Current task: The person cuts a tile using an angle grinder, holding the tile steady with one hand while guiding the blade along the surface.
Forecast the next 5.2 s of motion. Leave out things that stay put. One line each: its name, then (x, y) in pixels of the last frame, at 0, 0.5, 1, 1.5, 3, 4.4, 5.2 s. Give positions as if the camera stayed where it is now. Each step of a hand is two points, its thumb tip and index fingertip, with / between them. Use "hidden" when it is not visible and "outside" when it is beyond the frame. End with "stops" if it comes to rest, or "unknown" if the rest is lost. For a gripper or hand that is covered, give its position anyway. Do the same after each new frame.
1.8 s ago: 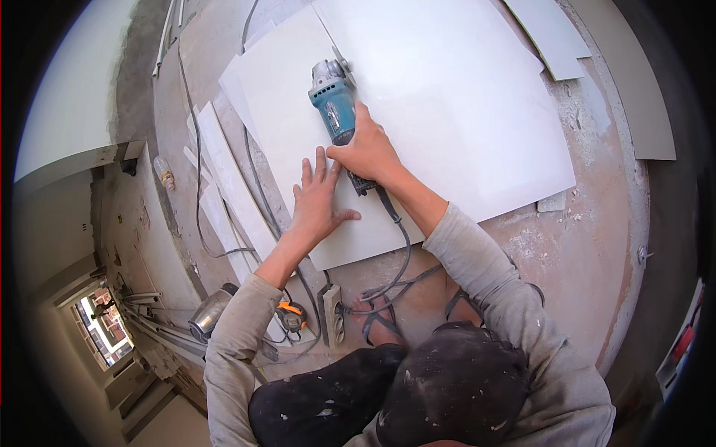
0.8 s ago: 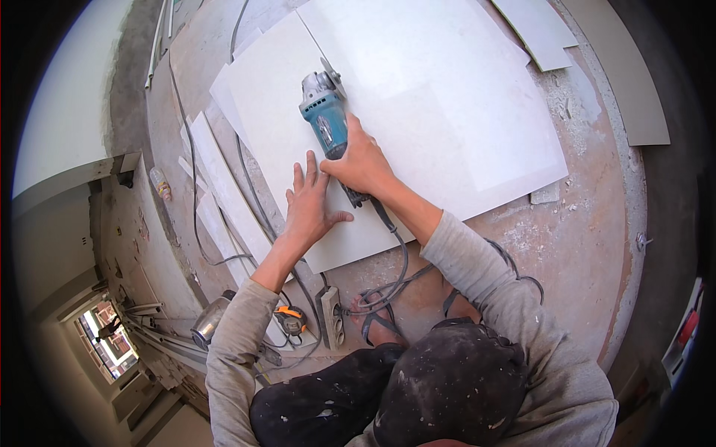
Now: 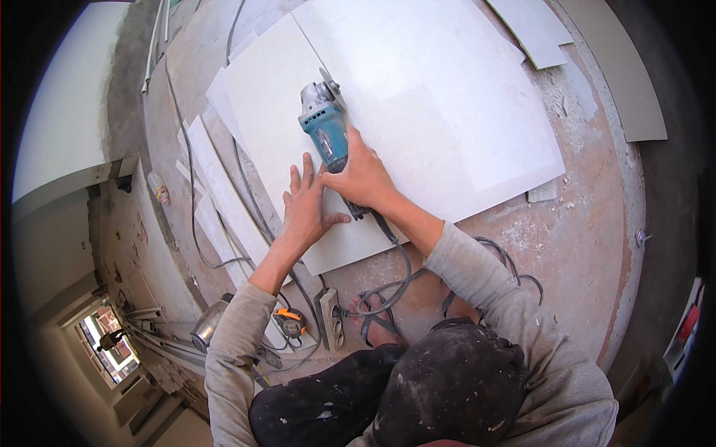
teal angle grinder: (330, 137) (321, 118) (321, 110) (326, 126) (335, 122) (333, 135) (336, 143)
right hand: (326, 173)/(351, 124) (315, 154)/(343, 107) (316, 145)/(343, 105) (322, 164)/(347, 115) (330, 153)/(343, 122) (328, 169)/(351, 126) (334, 177)/(356, 132)

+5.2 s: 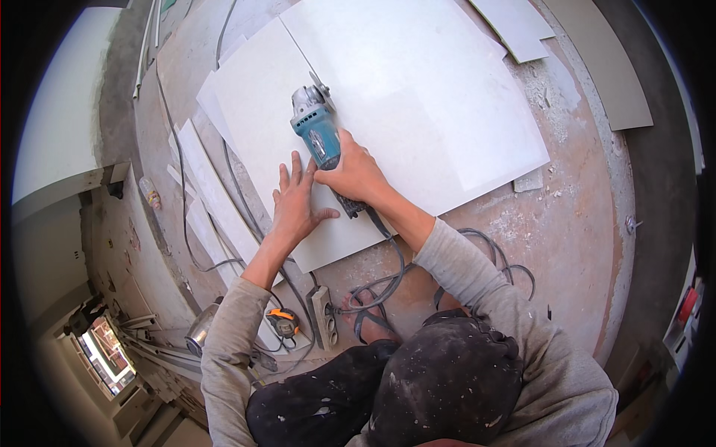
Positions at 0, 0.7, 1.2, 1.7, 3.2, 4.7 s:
teal angle grinder: (322, 141) (326, 148) (326, 149) (312, 121) (316, 127) (331, 147)
right hand: (320, 174)/(341, 130) (326, 182)/(344, 136) (326, 184)/(346, 139) (307, 155)/(334, 115) (312, 160)/(334, 120) (330, 182)/(349, 141)

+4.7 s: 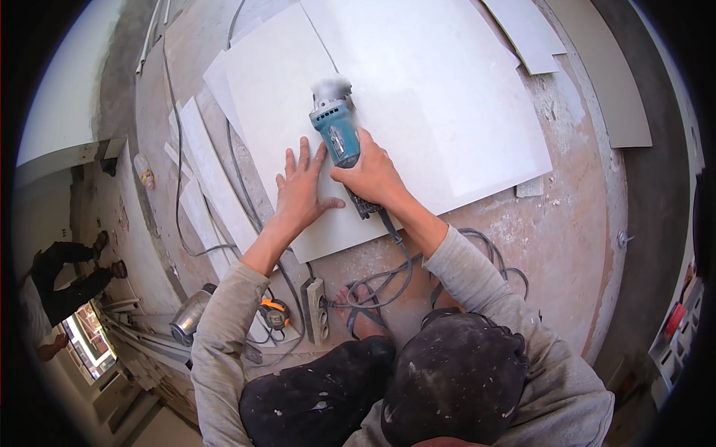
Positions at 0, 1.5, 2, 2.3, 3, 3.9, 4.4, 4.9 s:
teal angle grinder: (340, 136) (339, 138) (328, 113) (327, 113) (331, 118) (334, 122) (341, 144) (338, 138)
right hand: (337, 172)/(358, 133) (336, 175)/(357, 134) (323, 144)/(347, 115) (321, 145)/(345, 116) (325, 150)/(347, 122) (329, 157)/(350, 124) (337, 178)/(358, 138) (334, 173)/(355, 136)

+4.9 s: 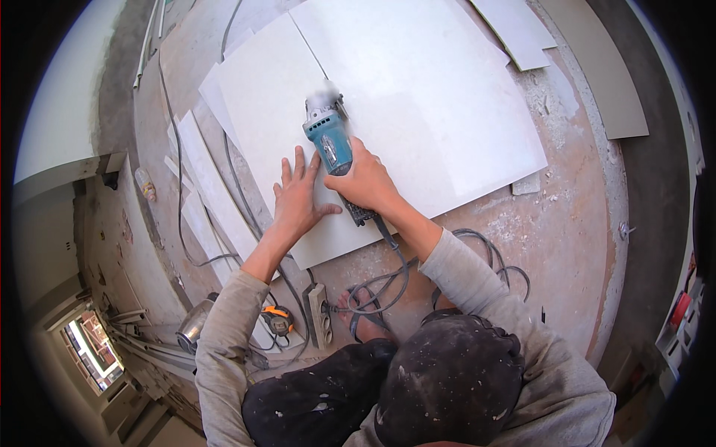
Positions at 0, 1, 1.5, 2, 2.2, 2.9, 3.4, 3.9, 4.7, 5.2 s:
teal angle grinder: (332, 145) (335, 150) (338, 158) (342, 166) (342, 171) (347, 176) (333, 144) (333, 145) (345, 173) (348, 178)
right hand: (330, 180)/(350, 142) (333, 184)/(353, 144) (336, 193)/(356, 150) (337, 201)/(359, 157) (336, 207)/(361, 158) (339, 209)/(364, 165) (331, 179)/(350, 141) (331, 180)/(351, 143) (337, 208)/(364, 163) (342, 212)/(365, 168)

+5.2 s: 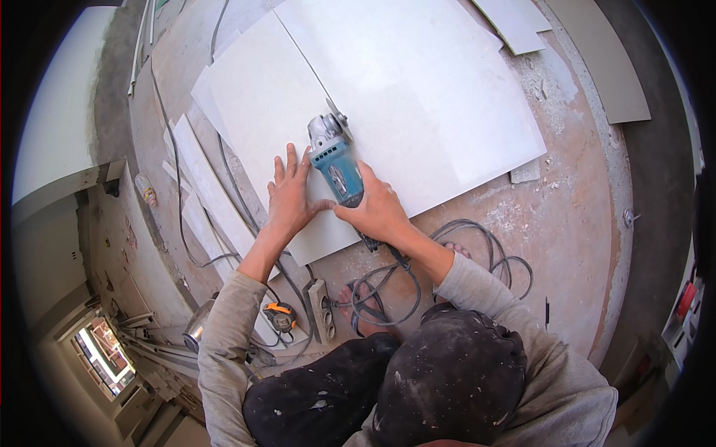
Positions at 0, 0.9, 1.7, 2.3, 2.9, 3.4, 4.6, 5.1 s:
teal angle grinder: (341, 173) (334, 160) (335, 162) (338, 167) (335, 160) (342, 175) (343, 178) (346, 183)
right hand: (336, 208)/(359, 162) (331, 195)/(350, 151) (331, 198)/(351, 152) (328, 203)/(355, 157) (331, 197)/(352, 154) (336, 208)/(359, 163) (342, 213)/(362, 167) (345, 219)/(366, 172)

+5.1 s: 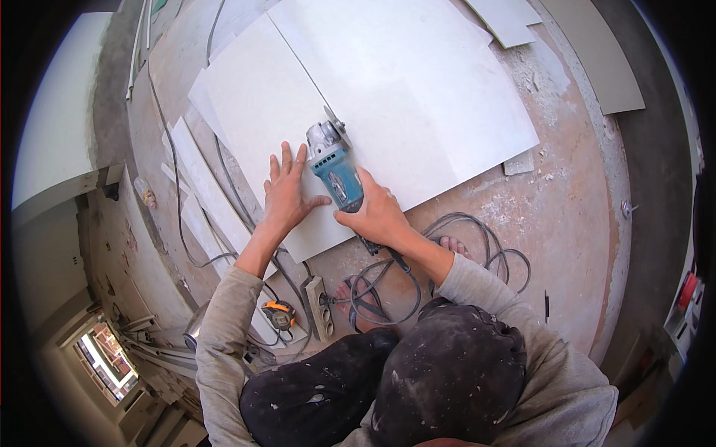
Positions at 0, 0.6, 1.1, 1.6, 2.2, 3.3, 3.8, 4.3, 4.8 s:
teal angle grinder: (340, 180) (346, 190) (342, 183) (330, 161) (343, 187) (352, 205) (337, 178) (334, 170) (347, 195)
right hand: (340, 215)/(360, 168) (346, 223)/(364, 175) (342, 219)/(360, 173) (325, 199)/(351, 154) (342, 221)/(362, 175) (350, 238)/(372, 190) (337, 212)/(358, 167) (329, 203)/(353, 160) (348, 229)/(366, 183)

